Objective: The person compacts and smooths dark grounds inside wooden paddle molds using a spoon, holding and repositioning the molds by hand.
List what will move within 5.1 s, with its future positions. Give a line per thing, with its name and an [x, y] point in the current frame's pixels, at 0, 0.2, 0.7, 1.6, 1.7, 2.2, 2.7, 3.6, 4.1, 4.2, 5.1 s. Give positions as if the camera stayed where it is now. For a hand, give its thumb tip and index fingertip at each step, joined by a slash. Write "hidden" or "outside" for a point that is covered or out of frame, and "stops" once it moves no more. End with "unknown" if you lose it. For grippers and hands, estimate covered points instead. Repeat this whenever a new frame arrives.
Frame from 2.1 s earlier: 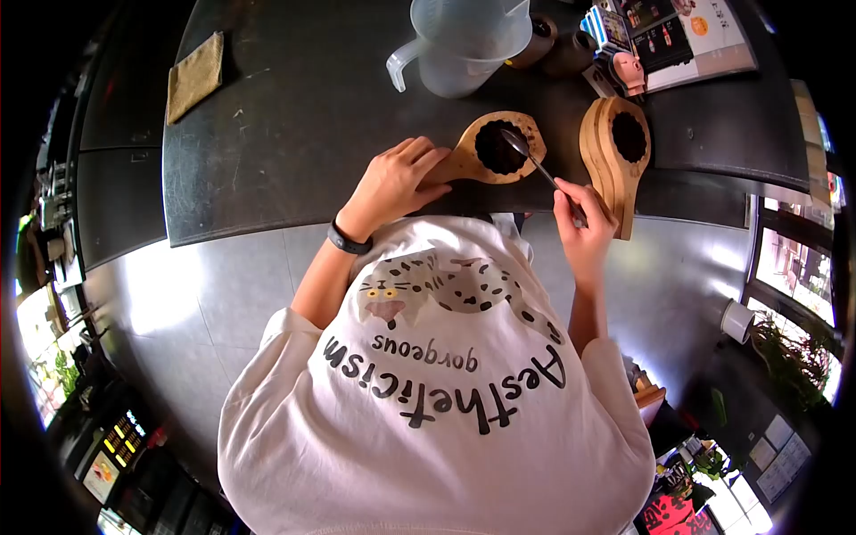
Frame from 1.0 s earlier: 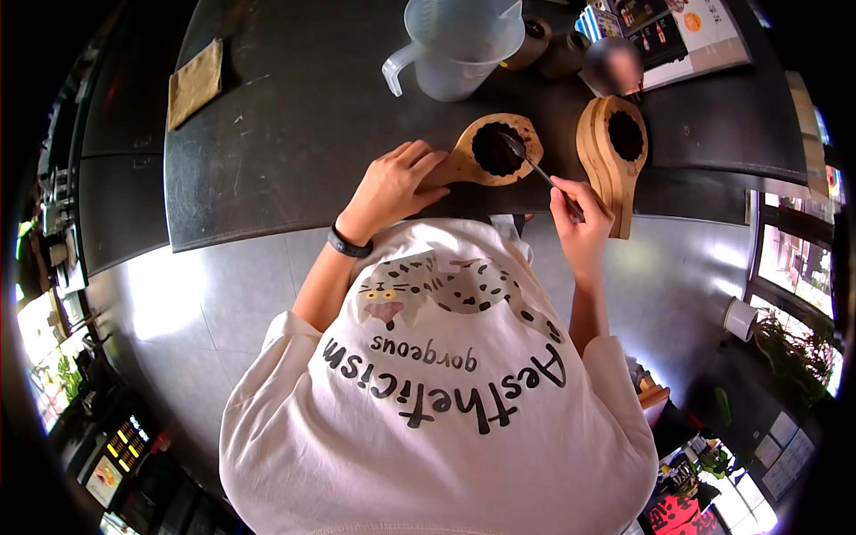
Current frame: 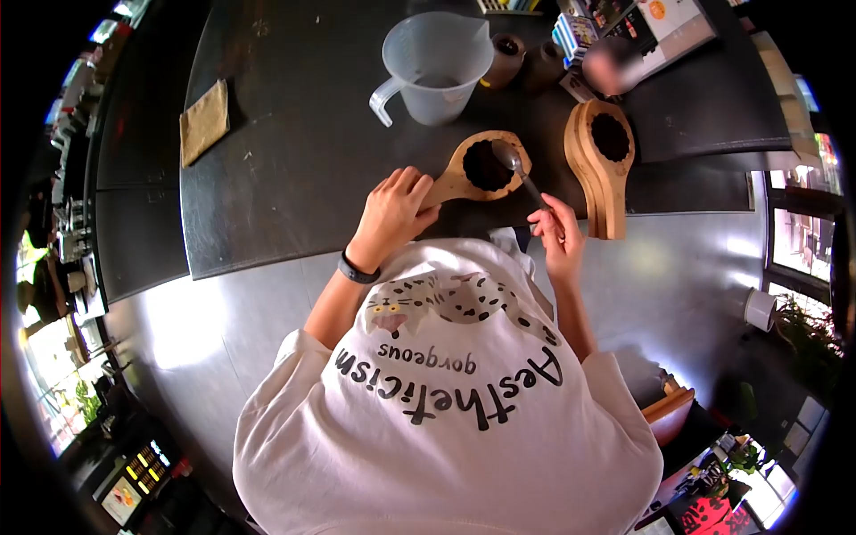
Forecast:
metal spoon: [527, 182] [530, 180] [564, 179] [705, 250] [706, 252] [693, 250] [625, 207] [530, 160] [526, 166] [524, 166] [523, 175]
wooden paddle mold with dark specks: [469, 175] [473, 172] [494, 167] [617, 161] [617, 160] [570, 166] [504, 168] [483, 151] stops
left hand: [433, 206]/[427, 184] [436, 204]/[428, 183] [456, 214]/[456, 173] [605, 213]/[598, 180] [607, 211]/[598, 180] [567, 224]/[551, 197] [485, 223]/[477, 189] [437, 187]/[449, 150] stops
right hand: [544, 213]/[542, 197] [546, 214]/[542, 195] [583, 226]/[569, 211] [705, 283]/[701, 275] [708, 285]/[703, 277] [695, 280]/[691, 275] [644, 242]/[637, 235] [541, 187]/[544, 175] [536, 193]/[537, 181] [534, 195]/[534, 184] [533, 207]/[536, 207]

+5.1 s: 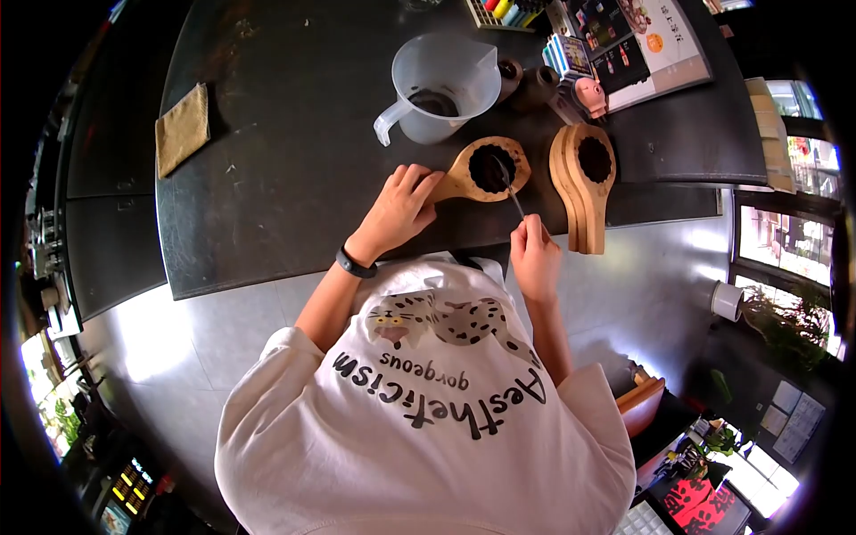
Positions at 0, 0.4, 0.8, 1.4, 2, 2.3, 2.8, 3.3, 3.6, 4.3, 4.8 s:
metal spoon: [514, 197] [522, 192] [511, 192] [516, 193] [523, 195] [505, 191] [502, 196] [506, 203] [508, 201] [496, 197] [495, 201]
right hand: [522, 227]/[525, 227] [527, 226]/[533, 230] [516, 219]/[522, 219] [521, 221]/[527, 224] [525, 228]/[532, 234] [508, 222]/[516, 226] [502, 226]/[513, 231] [510, 236]/[516, 237] [509, 233]/[517, 235] [496, 227]/[507, 231] [504, 234]/[512, 236]

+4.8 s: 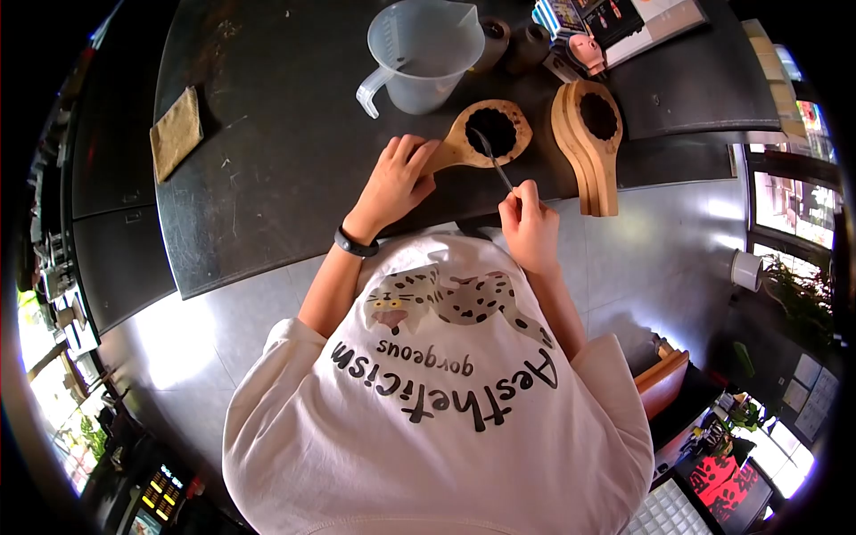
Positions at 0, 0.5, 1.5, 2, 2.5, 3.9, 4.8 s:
metal spoon: [496, 165] [528, 153] [524, 152] [502, 159] [502, 165] [501, 157] [503, 155]
right hand: [509, 198]/[517, 200] [536, 186]/[547, 190] [533, 184]/[543, 190] [513, 189]/[523, 192] [513, 193]/[522, 197] [511, 186]/[523, 191] [513, 185]/[526, 189]

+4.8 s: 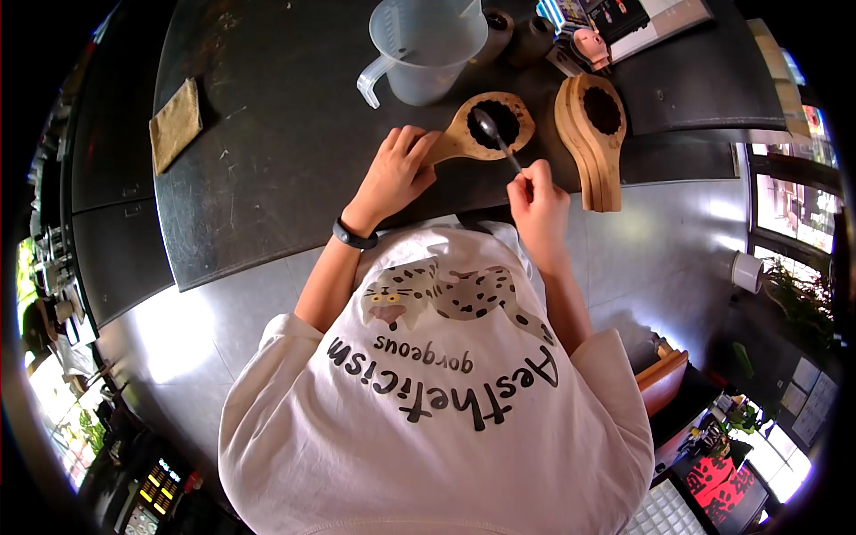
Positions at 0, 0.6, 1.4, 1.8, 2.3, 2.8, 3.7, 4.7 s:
metal spoon: [506, 147] [517, 151] [514, 146] [513, 152] [517, 157] [524, 158] [522, 145] [522, 145]
right hand: [515, 178]/[529, 182] [528, 181]/[539, 184] [523, 176]/[536, 180] [524, 180]/[537, 185] [528, 188]/[541, 191] [535, 194]/[545, 196] [530, 174]/[542, 178] [528, 175]/[541, 178]

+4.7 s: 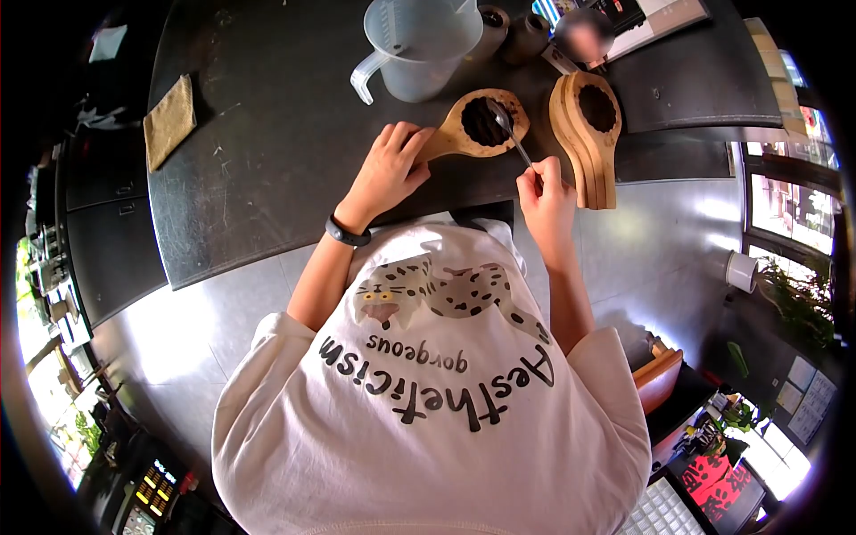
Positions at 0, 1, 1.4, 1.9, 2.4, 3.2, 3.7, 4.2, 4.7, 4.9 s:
metal spoon: [516, 142] [530, 142] [522, 138] [511, 152] [535, 149] [600, 164] [618, 195] [645, 263] stops
wooden paddle mold with dark specks: hidden [469, 132] [469, 131] [469, 131] [470, 130] [498, 149] [526, 153] [606, 135] stops
wooden paddle mold with dark grounds: [599, 130] [599, 130] [599, 130] [599, 130] [599, 130] [602, 129] [622, 153] [655, 219] stops
right hand: [523, 172]/[536, 175] [534, 168]/[545, 172] [529, 167]/[539, 169] [518, 184]/[526, 180] [533, 182]/[540, 179] [593, 179]/[615, 183] [623, 204]/[636, 202] [645, 267]/[658, 262] stops

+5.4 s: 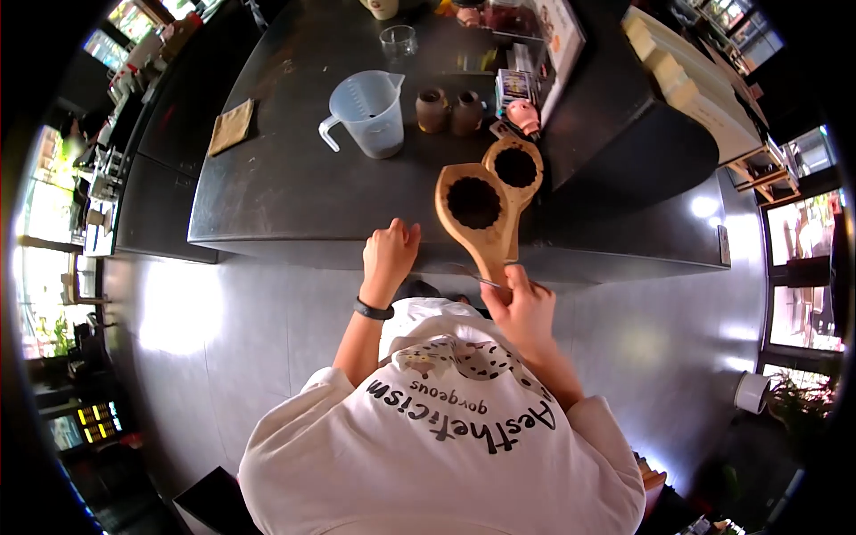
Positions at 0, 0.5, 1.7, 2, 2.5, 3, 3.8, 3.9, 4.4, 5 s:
metal spoon: [480, 278] [405, 234] [502, 171] [526, 157] [530, 170] [537, 182] [531, 194] [532, 194] [529, 209] [528, 199]
wooden paddle mold with dark grounds: [480, 223] [412, 195] stops
left hand: [416, 226]/[401, 239] [385, 243]/[380, 249] [471, 258]/[485, 232] [487, 283]/[505, 260] [490, 279]/[504, 256] [492, 276]/[507, 253] [492, 273]/[510, 252] [492, 274]/[509, 252] [489, 255]/[493, 245] [490, 255]/[493, 246]
right hand: [485, 285]/[504, 277] [413, 238]/[429, 239] [540, 197]/[537, 159] [540, 194]/[533, 160] [540, 205]/[534, 170] [544, 201]/[544, 193] [537, 208]/[537, 214] [540, 209]/[539, 212] [544, 227]/[544, 215] [547, 214]/[545, 203]

